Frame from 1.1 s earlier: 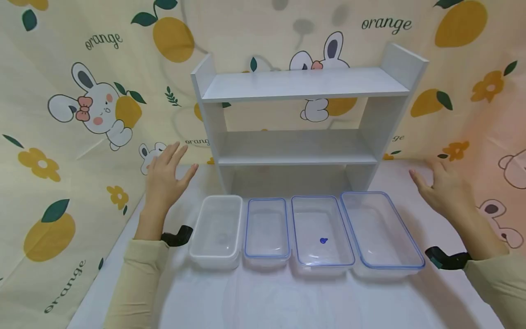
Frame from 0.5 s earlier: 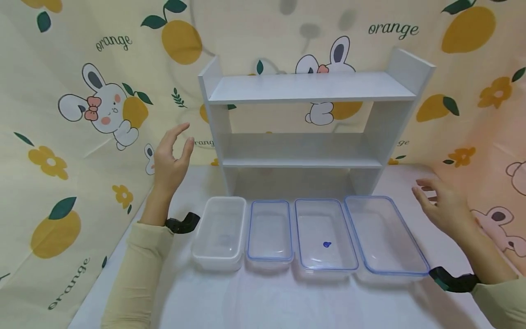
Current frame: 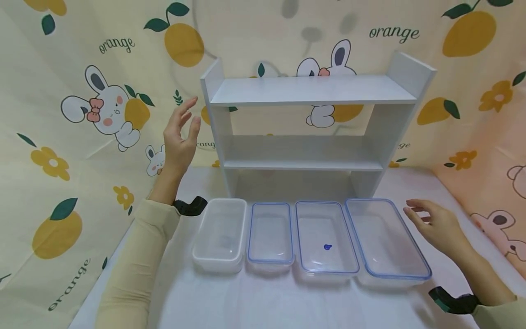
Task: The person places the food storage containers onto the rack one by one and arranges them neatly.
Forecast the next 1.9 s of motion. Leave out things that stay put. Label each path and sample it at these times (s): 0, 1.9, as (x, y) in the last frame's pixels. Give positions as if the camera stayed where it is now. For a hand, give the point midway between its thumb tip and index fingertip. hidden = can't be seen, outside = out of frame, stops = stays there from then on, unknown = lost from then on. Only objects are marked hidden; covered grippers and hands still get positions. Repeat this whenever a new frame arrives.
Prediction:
left hand: (202, 108) (215, 82)

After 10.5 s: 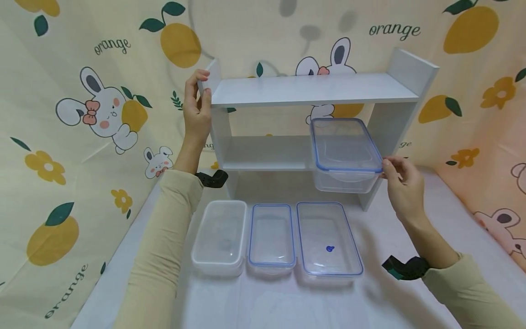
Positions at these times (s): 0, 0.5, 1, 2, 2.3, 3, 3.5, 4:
large clear container with blue-rimmed lid: (346, 152) (345, 150) (346, 149) (356, 138) stops
right hand: (385, 162) (359, 173) (355, 171) (369, 157) (370, 157) (372, 181) (358, 203) (354, 223)

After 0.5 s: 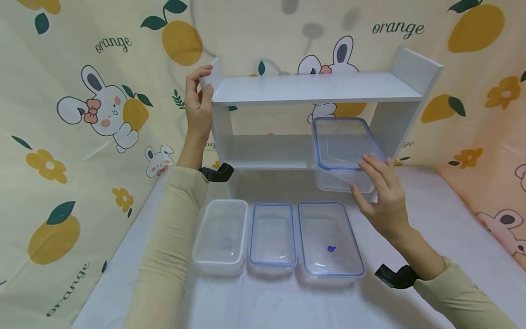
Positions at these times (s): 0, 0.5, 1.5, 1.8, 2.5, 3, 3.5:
large clear container with blue-rimmed lid: (348, 150) (348, 149) (359, 137) stops
right hand: (362, 173) (357, 171) (371, 157) (373, 157) (375, 181) (360, 203) (356, 223)

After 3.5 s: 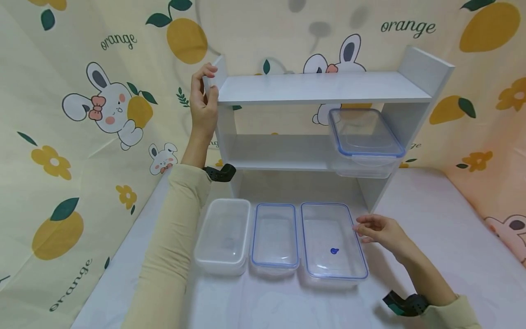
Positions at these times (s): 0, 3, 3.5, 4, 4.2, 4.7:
clear container with blue rim and blue valve: (333, 243) (326, 224) (317, 220) (308, 211) (304, 208) (295, 198)
right hand: (359, 226) (354, 215) (345, 211) unknown

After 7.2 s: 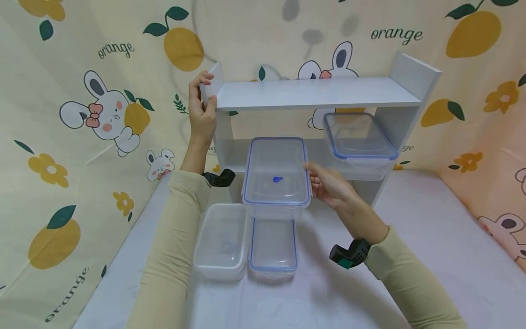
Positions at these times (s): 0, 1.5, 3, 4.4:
clear container with blue rim and blue valve: (277, 175) (272, 154) (270, 152) (271, 143)
right hand: (309, 169) (303, 150) (286, 169) (294, 171)

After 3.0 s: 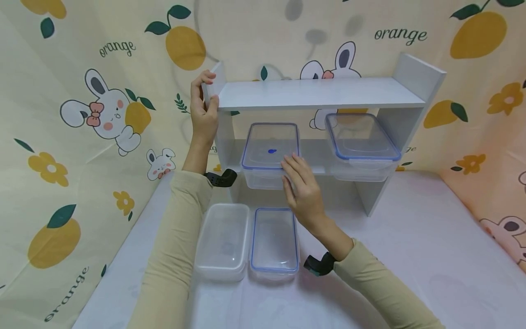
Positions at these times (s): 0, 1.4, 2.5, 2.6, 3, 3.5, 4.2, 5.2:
right hand: (288, 170) (296, 172) (301, 218) (301, 222) (304, 229) (303, 235) (298, 242) (302, 241)

